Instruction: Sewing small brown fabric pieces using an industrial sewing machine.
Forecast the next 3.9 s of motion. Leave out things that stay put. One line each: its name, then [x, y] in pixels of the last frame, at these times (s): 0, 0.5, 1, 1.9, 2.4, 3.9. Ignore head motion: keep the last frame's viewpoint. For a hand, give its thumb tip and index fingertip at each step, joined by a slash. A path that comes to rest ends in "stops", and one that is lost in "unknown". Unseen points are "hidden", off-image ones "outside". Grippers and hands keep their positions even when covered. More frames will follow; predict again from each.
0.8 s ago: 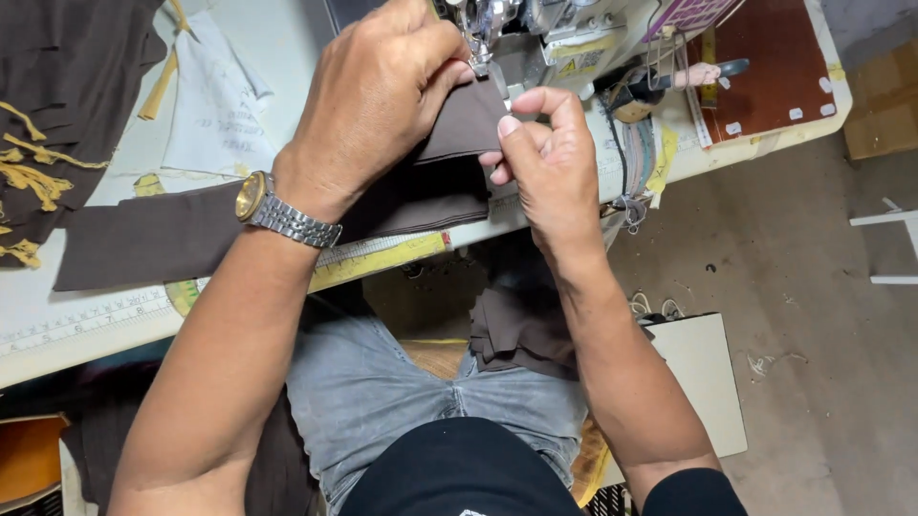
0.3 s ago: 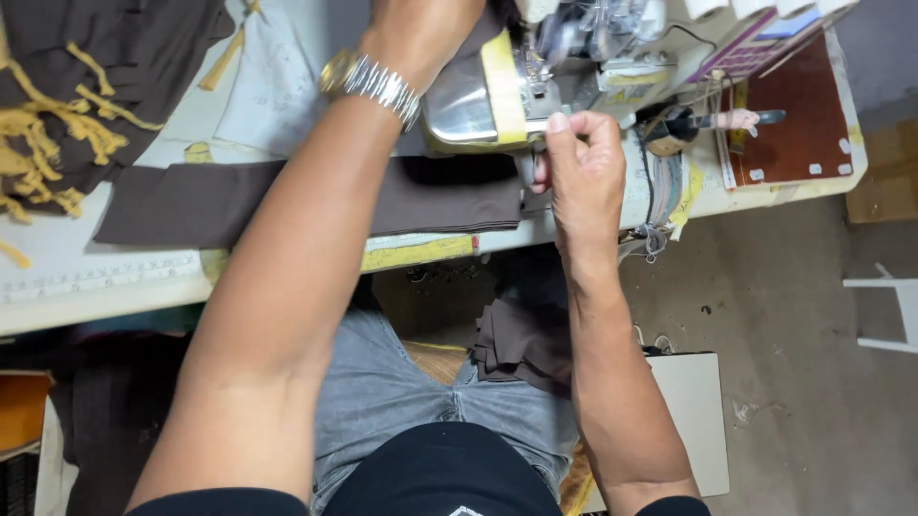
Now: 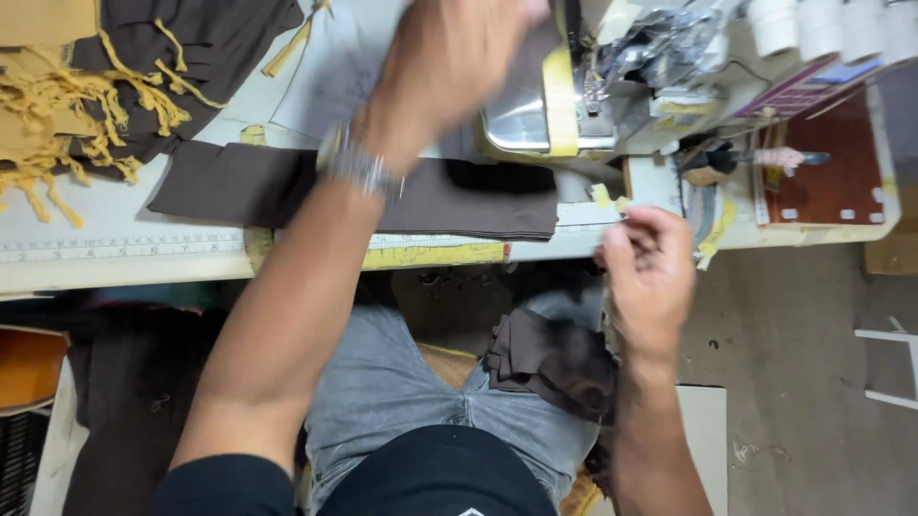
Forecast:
folded brown fabric piece: [551, 209] [551, 369] [546, 359] stops
long brown fabric strip: [387, 198] [387, 198] [391, 185] [382, 176] [467, 274] [584, 239]
left hand: [537, 7]/[499, 45] [505, 374]/[502, 360] [539, 217]/[540, 214] [143, 169]/[176, 116] [490, 269]/[491, 250] [539, 187]/[541, 176]
right hand: [614, 227]/[630, 215] [607, 364]/[605, 362] [621, 321]/[625, 299] [608, 170]/[595, 187] [522, 263]/[521, 261] [575, 227]/[573, 225]

